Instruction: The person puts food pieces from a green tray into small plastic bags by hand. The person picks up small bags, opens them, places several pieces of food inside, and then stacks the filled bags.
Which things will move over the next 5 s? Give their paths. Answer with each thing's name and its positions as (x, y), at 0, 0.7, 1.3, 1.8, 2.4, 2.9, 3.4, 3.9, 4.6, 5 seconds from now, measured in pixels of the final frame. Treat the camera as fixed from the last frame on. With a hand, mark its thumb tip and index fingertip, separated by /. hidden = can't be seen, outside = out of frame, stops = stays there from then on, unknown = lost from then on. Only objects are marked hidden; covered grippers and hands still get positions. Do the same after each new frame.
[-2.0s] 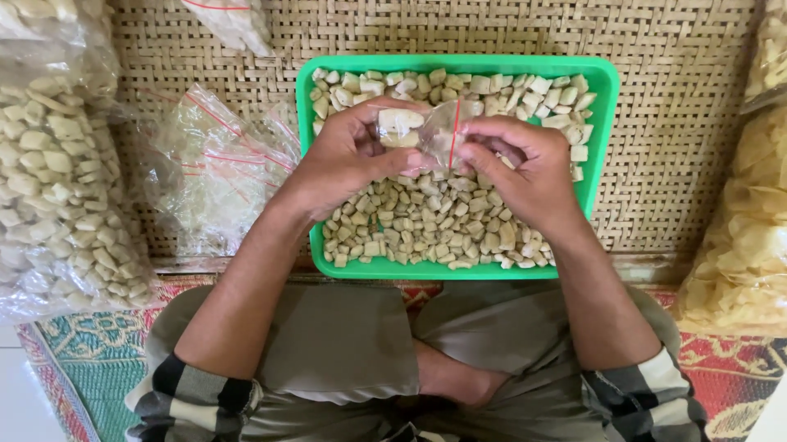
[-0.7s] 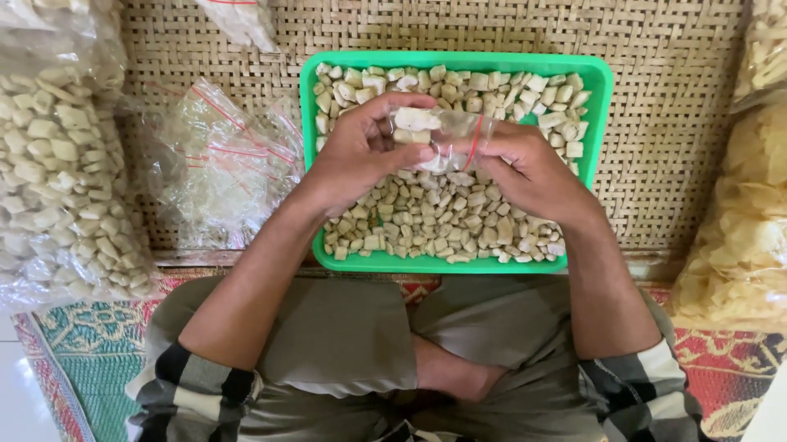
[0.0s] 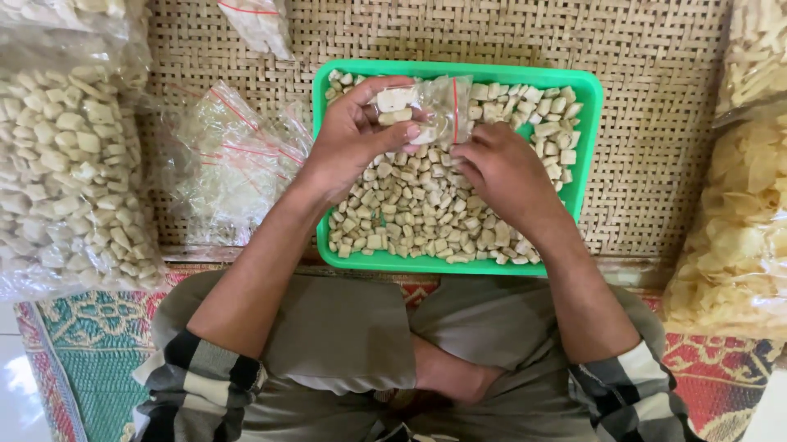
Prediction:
small clear zip bag with food pieces: (424, 110) (430, 131) (431, 135) (435, 140) (406, 108) (405, 107) (407, 109) (408, 108) (417, 127) (429, 144)
pale food piece: hidden (481, 130) (447, 143) (440, 145) (411, 114) (407, 110) (408, 112) (409, 112) hidden hidden
pale food piece: hidden hidden hidden hidden hidden hidden hidden hidden (495, 143) (471, 143)
left hand: (412, 135)/(411, 82) (418, 147)/(419, 101) (427, 150)/(426, 104) (435, 155)/(435, 108) (394, 108)/(396, 95) (367, 84)/(392, 86) (368, 85)/(392, 89) (370, 87)/(394, 89) (409, 130)/(411, 102) (427, 149)/(427, 117)
right hand: (462, 166)/(456, 154) (471, 132)/(471, 118) (465, 146)/(470, 140) (460, 142)/(460, 139) (481, 157)/(476, 132) (455, 199)/(441, 175) (484, 228)/(475, 213) (509, 202)/(512, 185) (498, 158)/(500, 123) (477, 146)/(477, 131)

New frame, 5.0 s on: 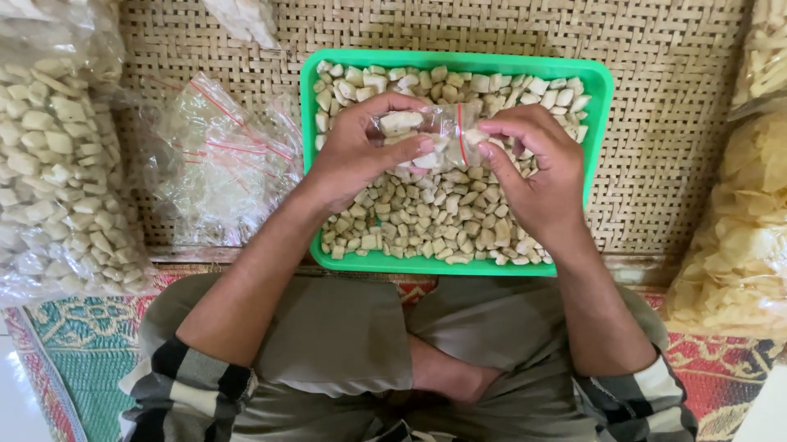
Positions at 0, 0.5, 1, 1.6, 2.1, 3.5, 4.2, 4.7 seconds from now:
small clear zip bag with food pieces: (429, 136) (432, 142) (430, 148) (434, 146) (431, 152) (419, 124) (427, 141) (426, 146)
pale food piece: (475, 136) (460, 134) (441, 135) (441, 127) hidden hidden hidden hidden
pale food piece: hidden hidden hidden hidden hidden hidden (492, 134) (465, 131)
left hand: (427, 142)/(427, 106) (425, 149)/(423, 115) (434, 153)/(429, 116) (428, 138)/(433, 110) (424, 143)/(429, 125) (391, 104)/(413, 84) (421, 141)/(426, 106) (427, 145)/(429, 109)
right hand: (481, 139)/(482, 124) (470, 146)/(482, 137) (463, 146)/(460, 146) (476, 135)/(455, 129) (476, 149)/(451, 135) (491, 172)/(485, 158) (510, 137)/(510, 123) (464, 141)/(471, 131)

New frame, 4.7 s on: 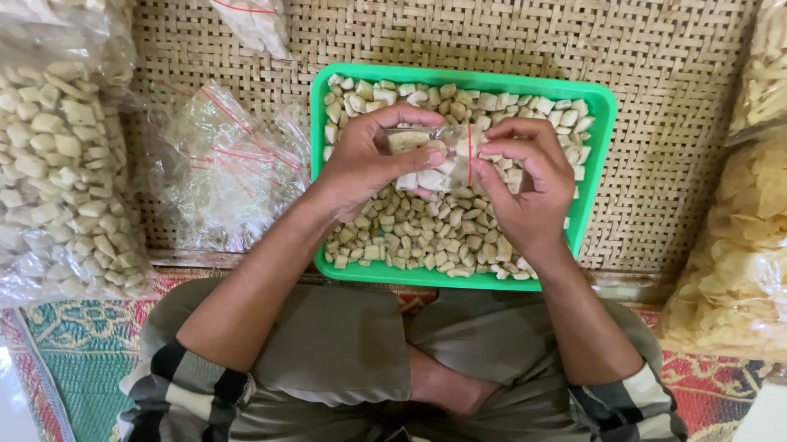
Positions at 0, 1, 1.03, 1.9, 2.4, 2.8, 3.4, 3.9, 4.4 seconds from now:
small clear zip bag with food pieces: (435, 157) (435, 162) (435, 162) (431, 172) (420, 158) (411, 142) (416, 145) (418, 146) (422, 168)
pale food piece: (475, 145) (463, 156) (462, 157) hidden hidden hidden hidden hidden hidden
pale food piece: hidden hidden hidden hidden hidden hidden hidden (472, 161) (455, 161)
left hand: (436, 156)/(439, 121) (446, 160)/(445, 127) (445, 160)/(444, 128) (434, 166)/(442, 144) (419, 149)/(425, 143) (408, 130)/(416, 122) (411, 134)/(422, 110) (412, 140)/(418, 120) (424, 163)/(433, 139)
right hand: (474, 155)/(481, 145) (470, 158)/(483, 149) (470, 158)/(483, 147) (469, 156)/(455, 157) (490, 151)/(485, 133) (476, 181)/(474, 170) (454, 161)/(463, 150) (474, 163)/(482, 157) (464, 153)/(465, 148)

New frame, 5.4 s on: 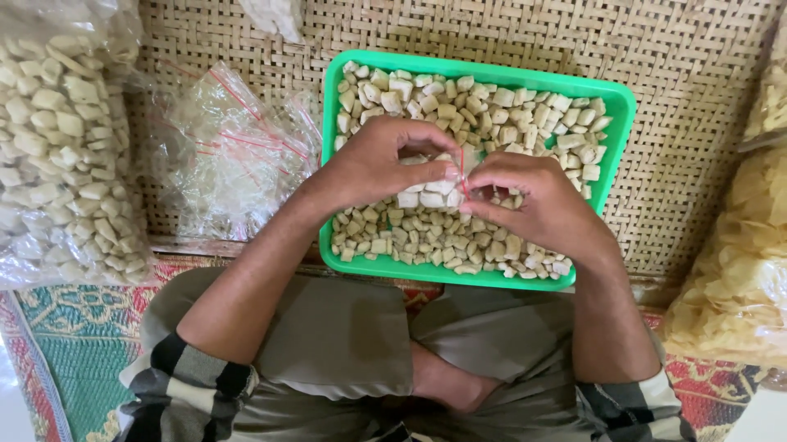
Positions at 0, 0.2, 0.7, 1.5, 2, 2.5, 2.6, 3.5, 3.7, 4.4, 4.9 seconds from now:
small clear zip bag with food pieces: (437, 180) (439, 169) (425, 118) (433, 133) (444, 167) (446, 178) (444, 178) (445, 180) (445, 183) (445, 175) (450, 146)
pale food piece: (455, 196) (460, 182) (443, 124) (452, 146) hidden hidden hidden hidden hidden hidden hidden
pale food piece: hidden hidden hidden hidden (480, 161) (465, 172) (462, 173) hidden hidden hidden hidden
left hand: (449, 171)/(459, 156) (444, 163)/(454, 146) (412, 100)/(421, 87) (419, 118)/(434, 107) (440, 149)/(457, 141) (448, 160)/(463, 154) (447, 158)/(461, 149) (455, 171)/(464, 158) (455, 168)/(465, 161) (448, 151)/(455, 153) (443, 155)/(441, 130)
right hand: (472, 206)/(463, 192) (478, 179)/(471, 162) (493, 154)/(493, 145) (486, 156)/(493, 155) (488, 172)/(493, 163) (481, 170)/(475, 166) (483, 177)/(477, 167) (471, 172)/(471, 163) (467, 166)/(471, 162) (477, 157)/(474, 153) (476, 125)/(473, 128)

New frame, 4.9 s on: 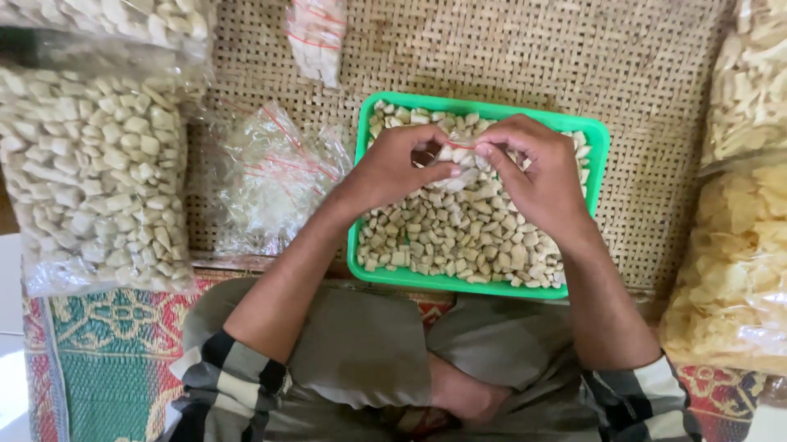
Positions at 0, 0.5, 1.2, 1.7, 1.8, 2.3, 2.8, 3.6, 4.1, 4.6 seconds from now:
small clear zip bag with food pieces: (459, 162) outside outside outside outside outside outside outside hidden hidden
small empty clear zip bag: hidden hidden hidden hidden hidden hidden hidden (268, 170) (265, 176) (320, 192)
left hand: (452, 173)/(449, 154) (424, 161)/(429, 140) (432, 165)/(438, 147) (430, 166)/(435, 146) (432, 171)/(438, 149) (427, 185)/(440, 155) (318, 233)/(321, 198) (264, 205)/(237, 166) (257, 211)/(221, 173) (259, 189)/(289, 183)
right hand: (479, 145)/(477, 147) outside outside outside outside outside (411, 265)/(405, 259) (297, 211)/(283, 175) (291, 205)/(298, 202) (370, 204)/(369, 209)

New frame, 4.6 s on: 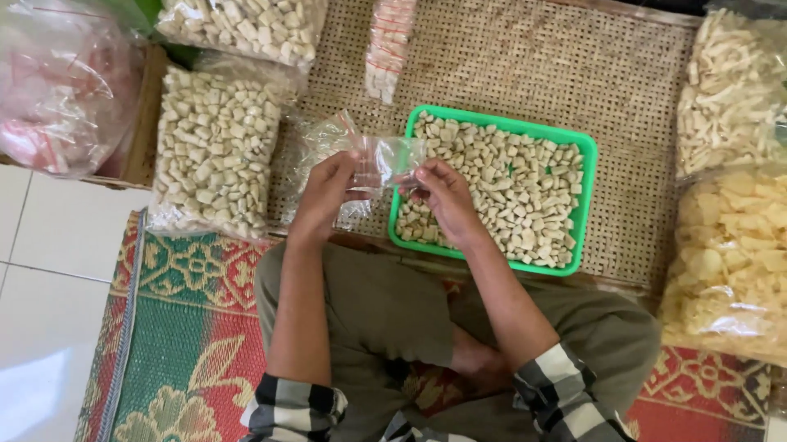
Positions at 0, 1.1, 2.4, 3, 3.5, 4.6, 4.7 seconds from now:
small empty clear zip bag: (387, 162) (383, 176) (519, 189) (520, 185) (528, 176) (515, 205) (502, 214)
left hand: (350, 155)/(366, 158) (359, 178)/(368, 171) (526, 186)/(517, 189) (515, 196)/(505, 200) (513, 198)/(505, 203) (495, 186)/(491, 159) (500, 233)/(511, 171)
right hand: (419, 172)/(418, 177) (386, 182)/(387, 185) (519, 199)/(523, 192) (526, 190)/(531, 189) (530, 190)/(528, 201) (519, 227)/(526, 205) (512, 236)/(516, 208)

